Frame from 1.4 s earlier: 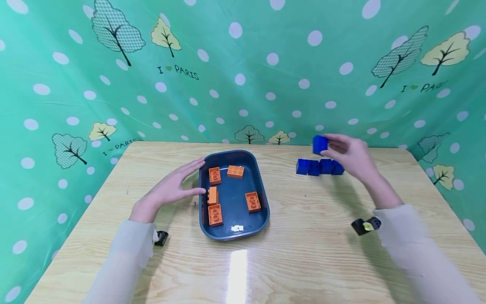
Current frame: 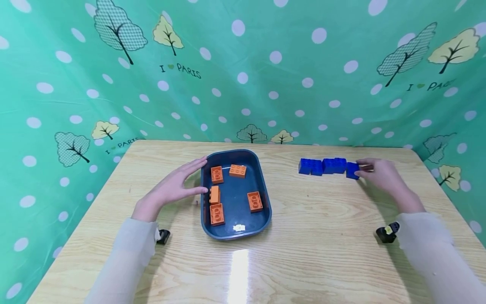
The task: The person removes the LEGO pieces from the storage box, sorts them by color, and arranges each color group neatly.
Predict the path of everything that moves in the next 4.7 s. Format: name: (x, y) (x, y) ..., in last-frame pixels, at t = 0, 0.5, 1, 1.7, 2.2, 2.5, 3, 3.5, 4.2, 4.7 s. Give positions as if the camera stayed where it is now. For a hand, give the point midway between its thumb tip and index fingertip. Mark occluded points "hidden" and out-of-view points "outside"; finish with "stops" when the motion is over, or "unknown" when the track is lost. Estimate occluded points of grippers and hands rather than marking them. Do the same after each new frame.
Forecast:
orange LEGO brick: (216, 215) (216, 215) (216, 215) (216, 215) (217, 213) (215, 217) (220, 210) (234, 194) (292, 168) (305, 184)
right hand: (356, 167) (352, 158) (309, 155) (221, 198) (206, 216) (208, 218) (212, 213) (230, 194) (293, 169) (308, 184)

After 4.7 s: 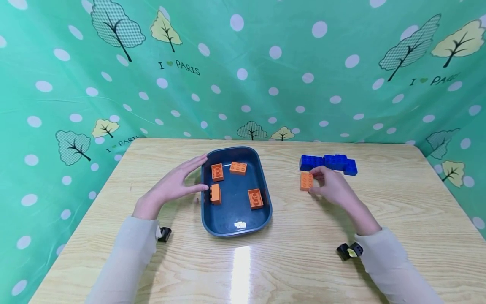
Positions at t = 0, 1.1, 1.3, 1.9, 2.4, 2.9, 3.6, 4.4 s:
orange LEGO brick: (215, 194) (215, 194) (215, 194) (215, 194) (220, 194) (218, 201) (259, 171) (322, 179)
right hand: (308, 181) (273, 171) (250, 177) (209, 194) (217, 195) (216, 201) (261, 171) (324, 179)

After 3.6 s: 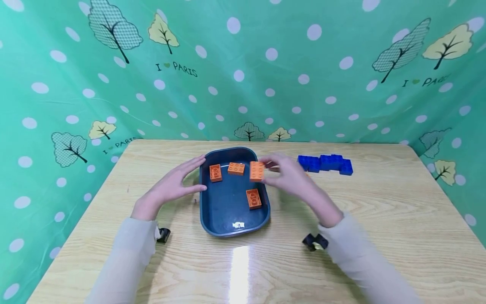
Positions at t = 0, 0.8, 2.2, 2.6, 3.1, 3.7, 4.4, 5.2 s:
orange LEGO brick: (257, 171) (318, 179) hidden (314, 182) stops
orange LEGO brick: (254, 198) (254, 198) (254, 198) (254, 198) (254, 198) hidden hidden (229, 207)
right hand: (258, 172) (320, 179) (283, 170) (245, 181) (214, 204) (236, 198) (233, 198) (225, 208)

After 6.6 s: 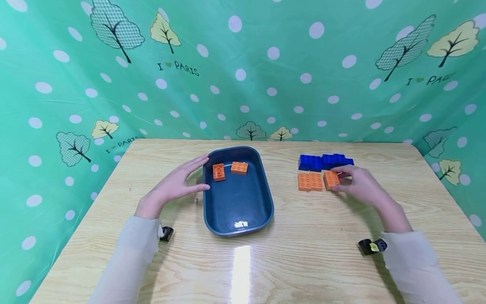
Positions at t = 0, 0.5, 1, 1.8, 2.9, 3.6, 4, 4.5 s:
orange LEGO brick: (219, 172) (219, 172) (219, 172) (219, 172) (223, 170) (222, 178) (251, 166) (326, 165)
right hand: (331, 180) (326, 182) (311, 172) (247, 173) (215, 187) (215, 178) (250, 167) (328, 164)

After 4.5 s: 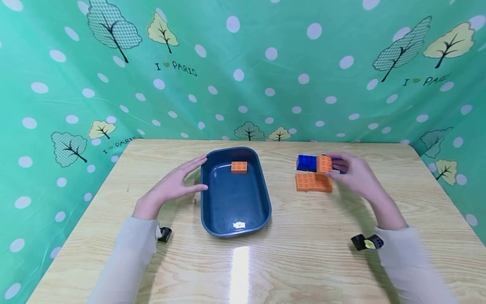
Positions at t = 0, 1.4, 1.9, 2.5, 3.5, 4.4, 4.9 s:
orange LEGO brick: (324, 165) (337, 183) stops
orange LEGO brick: (239, 167) (239, 167) (239, 167) (239, 167) (239, 167) (231, 175) (229, 181)
right hand: (325, 165) (331, 172) (305, 164) (268, 168) (224, 168) (225, 181) (226, 180)

